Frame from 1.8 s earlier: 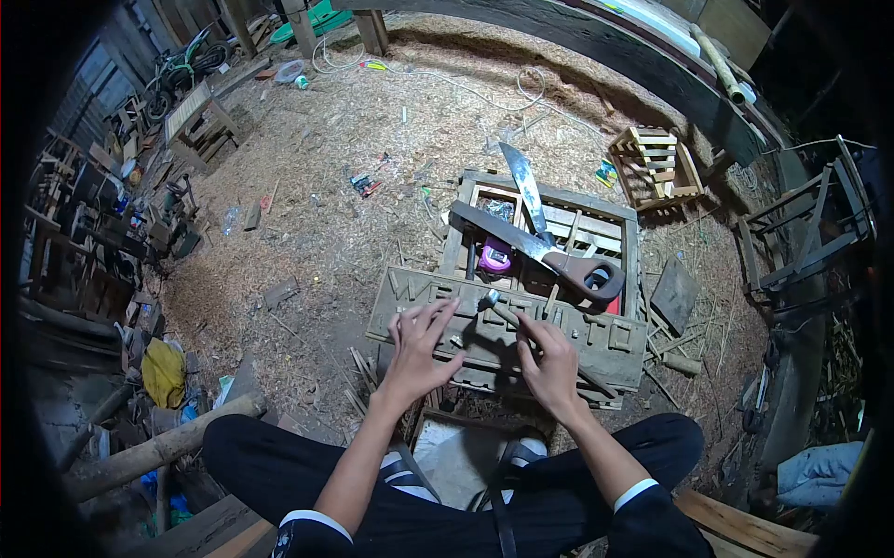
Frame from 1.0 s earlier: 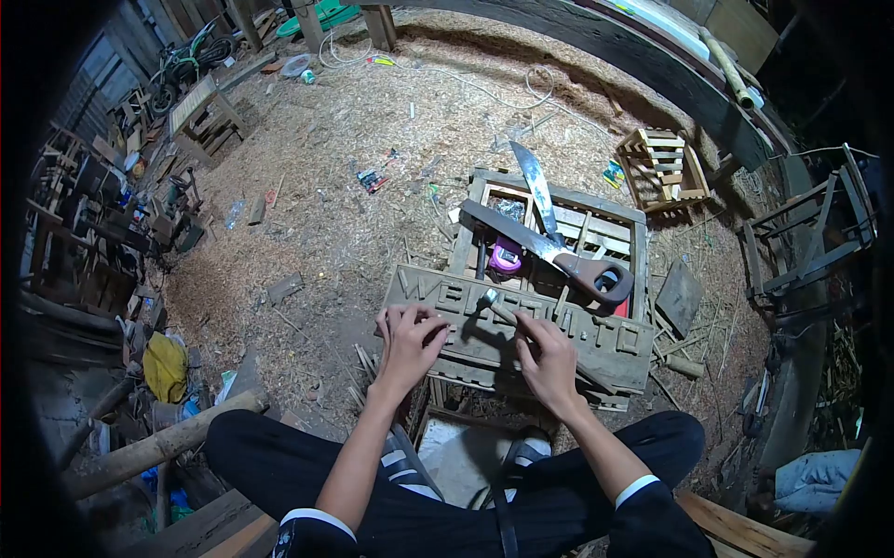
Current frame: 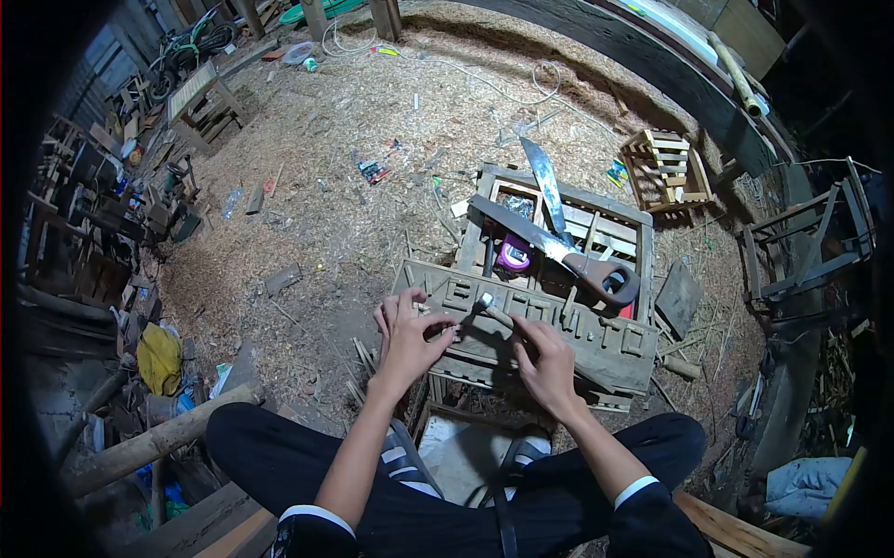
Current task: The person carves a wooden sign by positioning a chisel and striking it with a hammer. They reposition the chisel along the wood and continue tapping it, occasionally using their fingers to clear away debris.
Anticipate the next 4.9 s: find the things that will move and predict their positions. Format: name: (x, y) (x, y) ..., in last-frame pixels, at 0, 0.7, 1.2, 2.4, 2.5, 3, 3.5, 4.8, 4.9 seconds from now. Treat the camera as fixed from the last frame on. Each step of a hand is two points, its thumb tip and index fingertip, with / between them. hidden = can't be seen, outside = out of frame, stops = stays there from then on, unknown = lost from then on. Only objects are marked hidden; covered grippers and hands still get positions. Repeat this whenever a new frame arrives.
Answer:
hammer with wooden handle: (508, 322) (486, 335) (484, 332) (477, 334) stops
right hand: (517, 340)/(514, 312) (497, 352)/(495, 322) (488, 345)/(489, 320) (484, 355)/(478, 321) (485, 353)/(481, 318) (481, 354)/(476, 318) stops

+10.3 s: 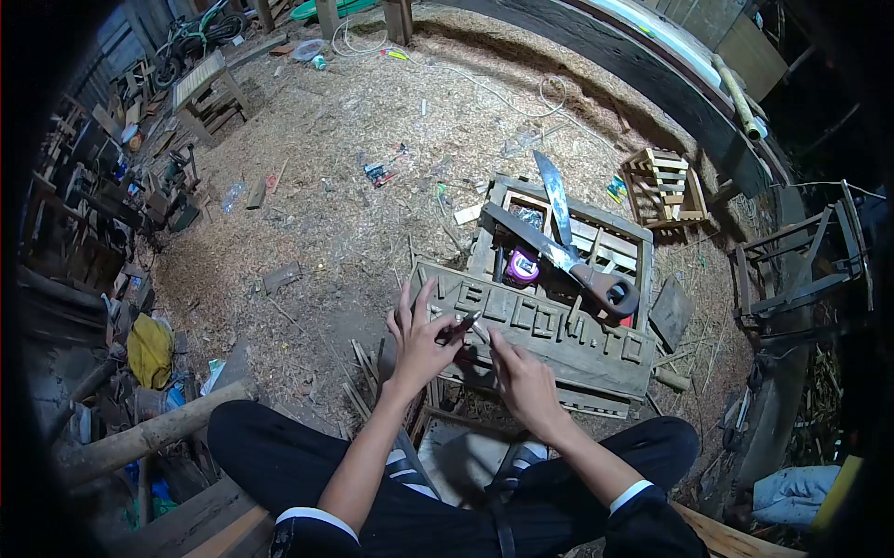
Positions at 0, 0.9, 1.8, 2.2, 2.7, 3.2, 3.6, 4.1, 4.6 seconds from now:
hammer with wooden handle: (485, 336) (491, 331) (485, 335) (487, 332) (489, 332) (500, 328) (508, 316) (512, 318) (507, 309)
right hand: (498, 356)/(494, 323) (494, 356)/(491, 321) (497, 354)/(497, 318) (493, 354)/(490, 319) (499, 354)/(494, 321) (505, 347)/(505, 314) (522, 350)/(510, 311) (513, 347)/(505, 320) (472, 330)/(472, 319)

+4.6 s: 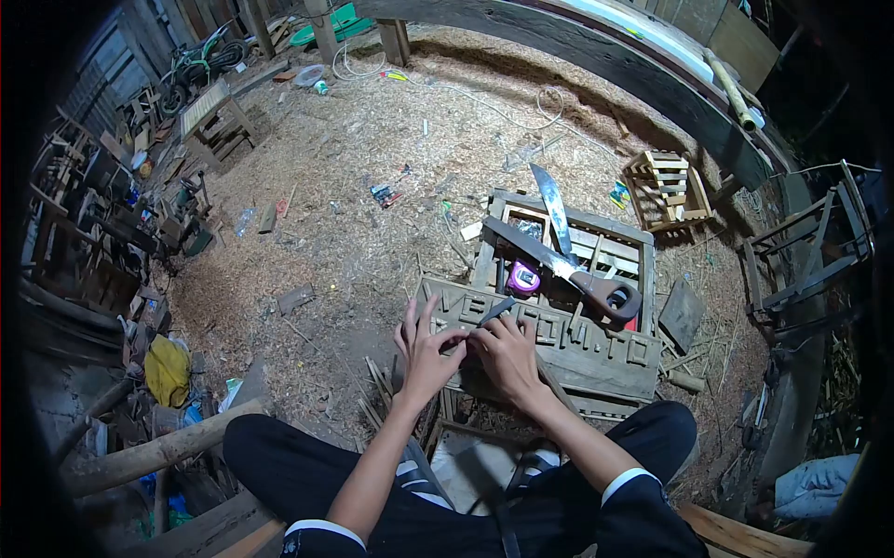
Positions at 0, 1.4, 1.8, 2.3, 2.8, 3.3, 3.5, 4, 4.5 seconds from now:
right hand: (475, 341)/(475, 330) (479, 343)/(477, 336) (477, 345)/(476, 336) (477, 344)/(476, 335) (479, 344)/(477, 335) (479, 346)/(476, 336) (479, 346)/(475, 337) (482, 348)/(476, 336) (510, 347)/(511, 309)

